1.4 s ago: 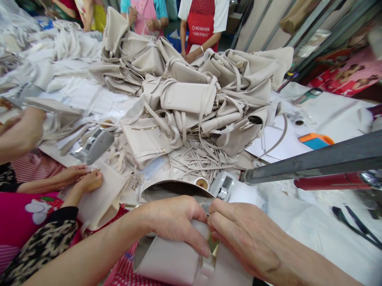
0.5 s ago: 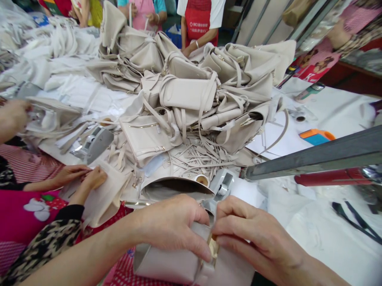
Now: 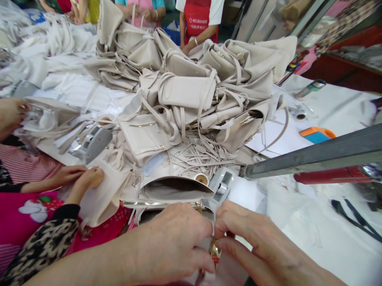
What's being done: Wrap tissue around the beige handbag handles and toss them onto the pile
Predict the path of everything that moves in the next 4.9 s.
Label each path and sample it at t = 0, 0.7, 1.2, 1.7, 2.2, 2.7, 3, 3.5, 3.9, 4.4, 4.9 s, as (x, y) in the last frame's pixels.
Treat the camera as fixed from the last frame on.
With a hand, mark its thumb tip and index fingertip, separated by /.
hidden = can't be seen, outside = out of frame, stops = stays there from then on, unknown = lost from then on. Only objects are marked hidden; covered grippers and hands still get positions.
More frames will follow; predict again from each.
beige handbag with gold clasp: (192, 248) (190, 245) (189, 242) stops
left hand: (215, 273)/(209, 265) (215, 269)/(213, 252) (215, 261)/(204, 249) (205, 237)/(202, 240) (205, 245)/(201, 243) (207, 247)/(200, 244) (209, 246)/(203, 242) (204, 243)/(207, 241) (209, 245)/(204, 244) (208, 244)/(198, 245) (208, 246)/(198, 247)
right hand: (221, 235)/(220, 251) (217, 227)/(218, 243) (228, 248)/(212, 244) (229, 253)/(216, 244) (220, 230)/(208, 230) (220, 225)/(217, 244) (225, 232)/(213, 238) (228, 230)/(226, 241) (214, 227)/(217, 238) (215, 225)/(215, 240) (220, 237)/(215, 239)

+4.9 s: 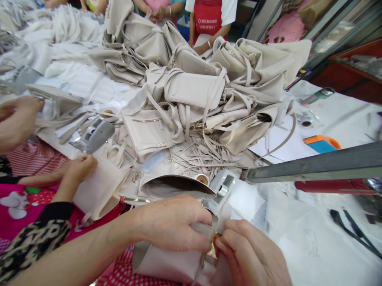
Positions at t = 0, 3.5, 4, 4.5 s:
beige handbag with gold clasp: (191, 244) (184, 237) (186, 243) (190, 237)
left hand: (213, 252)/(203, 252) (203, 232)/(215, 231) (201, 239)/(213, 238) (224, 247)/(203, 231)

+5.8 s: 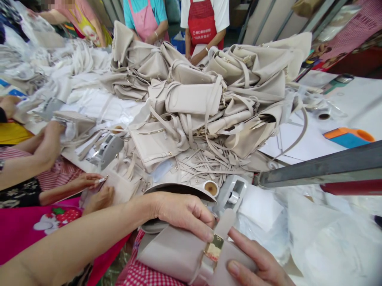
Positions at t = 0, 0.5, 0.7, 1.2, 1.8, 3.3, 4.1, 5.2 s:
beige handbag with gold clasp: (194, 245) (194, 245) (193, 242) (193, 244) (194, 249) (187, 252) (186, 251) (183, 256)
left hand: (218, 245)/(197, 238) (222, 239)/(207, 246) (224, 217)/(209, 237) (218, 205)/(203, 223) (209, 257)/(200, 251) (206, 262)/(210, 257) (203, 258)/(208, 233) (200, 256)/(206, 241)

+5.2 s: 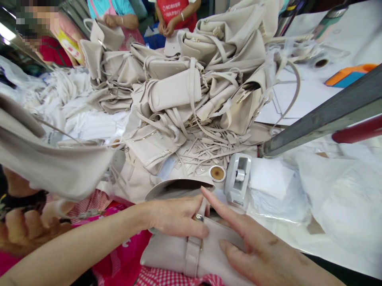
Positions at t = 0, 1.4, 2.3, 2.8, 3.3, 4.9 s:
beige handbag with gold clasp: (192, 241) (196, 203) (190, 216) (198, 217) (202, 227) (201, 225)
left hand: (206, 238)/(211, 223) (217, 156)/(219, 157) (197, 203)/(194, 192) (188, 192)/(191, 179) (200, 209)/(191, 207) (225, 224)/(208, 203)
right hand: (227, 246)/(208, 193) (225, 217)/(222, 172) (211, 208)/(209, 157) (220, 205)/(213, 161) (223, 215)/(214, 185) (230, 231)/(219, 229)

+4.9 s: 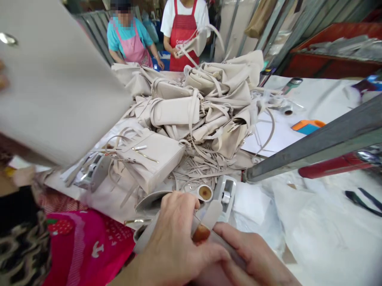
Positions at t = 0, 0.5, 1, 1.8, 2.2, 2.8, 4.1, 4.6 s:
beige handbag with gold clasp: (192, 245) (190, 255) (188, 253) (184, 242) (184, 241) (186, 243) (188, 258) (190, 256)
left hand: (214, 244)/(201, 222) (209, 258)/(208, 260) (194, 259)/(199, 250) (205, 268)/(209, 271) (208, 266)/(213, 275) (201, 264)/(204, 259) (206, 251)/(206, 266) (224, 267)/(200, 242)

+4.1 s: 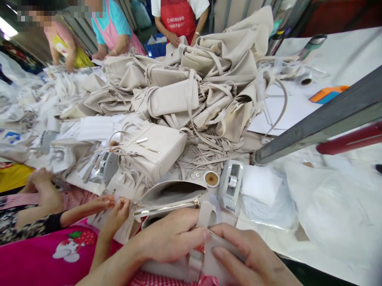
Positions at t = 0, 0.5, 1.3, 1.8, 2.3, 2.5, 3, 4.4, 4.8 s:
beige handbag with gold clasp: (191, 240) (192, 238) (191, 236) (191, 241) (191, 242) (191, 242) (195, 236) (188, 205) (181, 221)
left hand: (208, 234)/(208, 247) (226, 248)/(202, 226) (201, 223)/(201, 223) (201, 233)/(206, 230) (200, 236)/(207, 236) (196, 232)/(206, 233) (209, 215)/(207, 221) (216, 167)/(216, 167) (213, 219)/(188, 190)
right hand: (217, 251)/(209, 257) (215, 241)/(209, 246) (222, 240)/(205, 222) (222, 245)/(204, 229) (221, 246)/(204, 226) (220, 245)/(205, 222) (214, 223)/(210, 226) (207, 202)/(209, 209) (199, 208)/(195, 211)

